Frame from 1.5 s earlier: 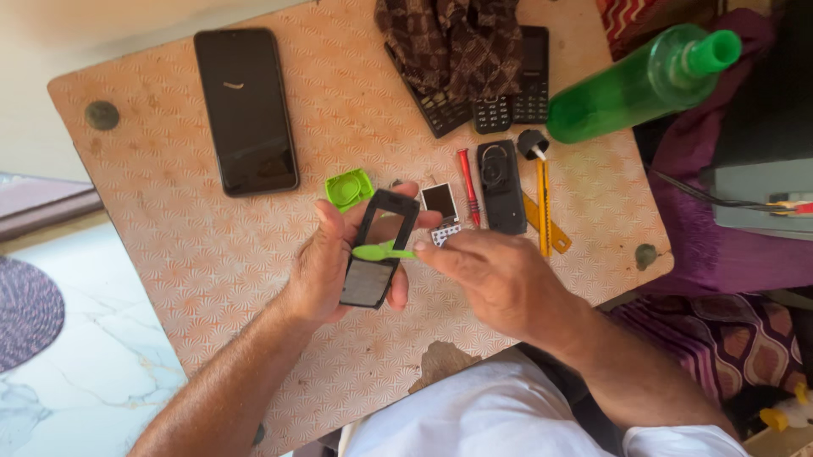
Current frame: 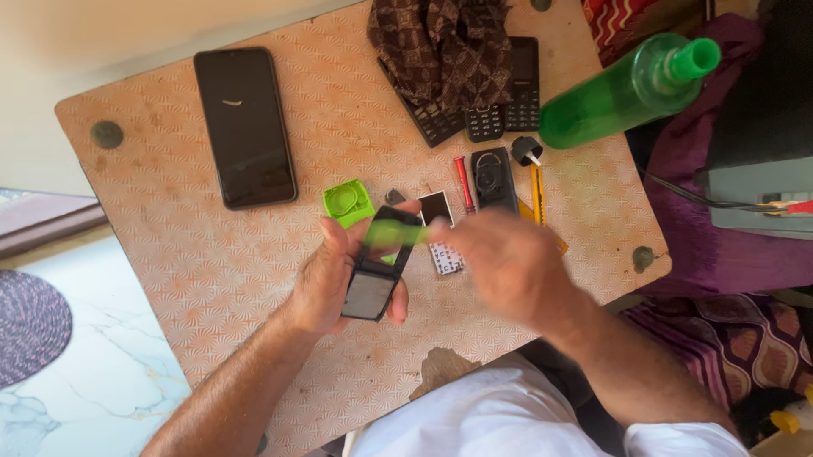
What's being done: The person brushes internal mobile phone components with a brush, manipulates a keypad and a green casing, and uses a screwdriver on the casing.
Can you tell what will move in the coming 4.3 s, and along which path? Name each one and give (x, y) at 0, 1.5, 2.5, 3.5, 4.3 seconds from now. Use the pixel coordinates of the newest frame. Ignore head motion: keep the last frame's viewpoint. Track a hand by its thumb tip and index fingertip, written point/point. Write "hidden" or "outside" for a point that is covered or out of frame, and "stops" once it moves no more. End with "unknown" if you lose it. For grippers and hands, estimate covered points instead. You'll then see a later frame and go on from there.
black phone front casing with keypad: (381, 264) (376, 263) (382, 269) (356, 241) (369, 227)
green toothbrush: (419, 235) (450, 226) (423, 229) (411, 253) (454, 248)
left hand: (317, 220)/(412, 207) (327, 222)/(402, 200) (384, 257)/(416, 213) (321, 215)/(381, 203) (344, 220)/(377, 211)
right hand: (452, 254)/(428, 240) (480, 241)/(464, 222) (471, 239)/(445, 223) (386, 276)/(394, 239) (406, 279)/(412, 226)

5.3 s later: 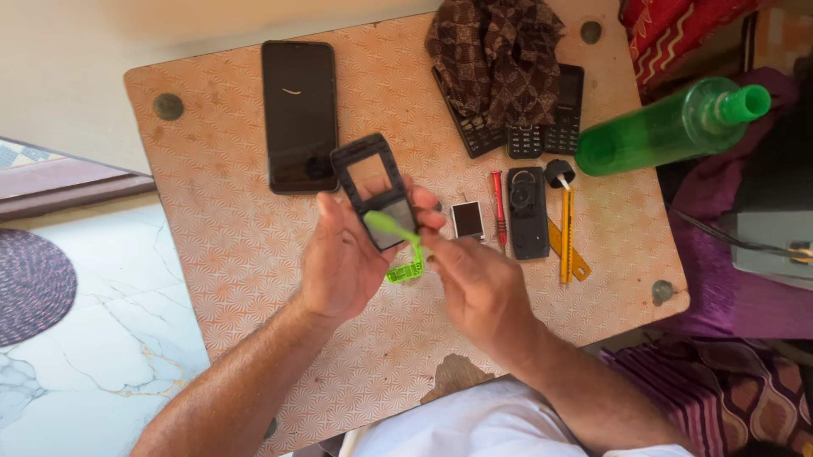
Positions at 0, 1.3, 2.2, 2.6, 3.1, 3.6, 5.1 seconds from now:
black phone front casing with keypad: (376, 193) (395, 219) (418, 242) (413, 244) (417, 243) stops
green toothbrush: (409, 236) (437, 254) (460, 212) (452, 225) (445, 226) (431, 249) (479, 216)
left hand: (314, 189)/(406, 183) (358, 189)/(411, 175) (371, 210)/(438, 196) (363, 211)/(439, 194) (357, 213)/(437, 189) (357, 213)/(438, 190) (375, 219)/(439, 193)
right hand: (431, 265)/(419, 233) (484, 257)/(465, 235) (486, 233)/(476, 208) (488, 240)/(474, 220) (484, 245)/(465, 226) (473, 261)/(459, 241) (507, 237)/(502, 213)

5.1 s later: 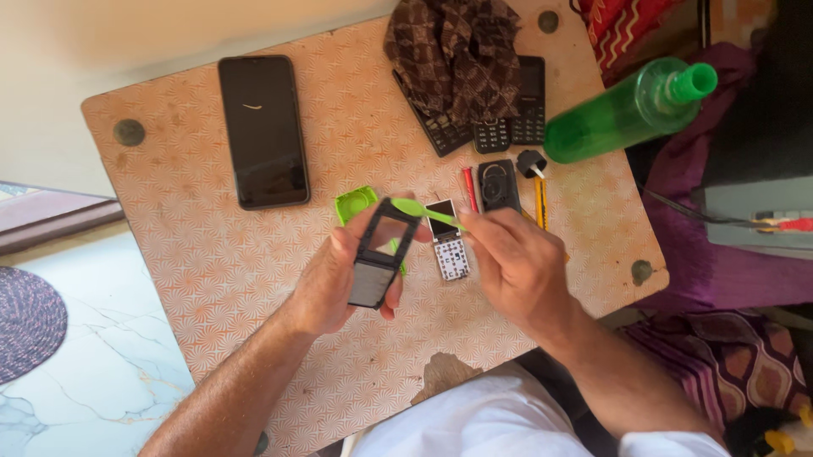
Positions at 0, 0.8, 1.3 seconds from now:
black phone front casing with keypad: (382, 254) (393, 239) (395, 237)
green toothbrush: (441, 217) (457, 218) (470, 217)
left hand: (327, 231)/(402, 197) (393, 251)/(401, 220) (387, 246)/(398, 218)
right hand: (471, 235)/(461, 213) (414, 258)/(415, 229) (424, 257)/(429, 237)

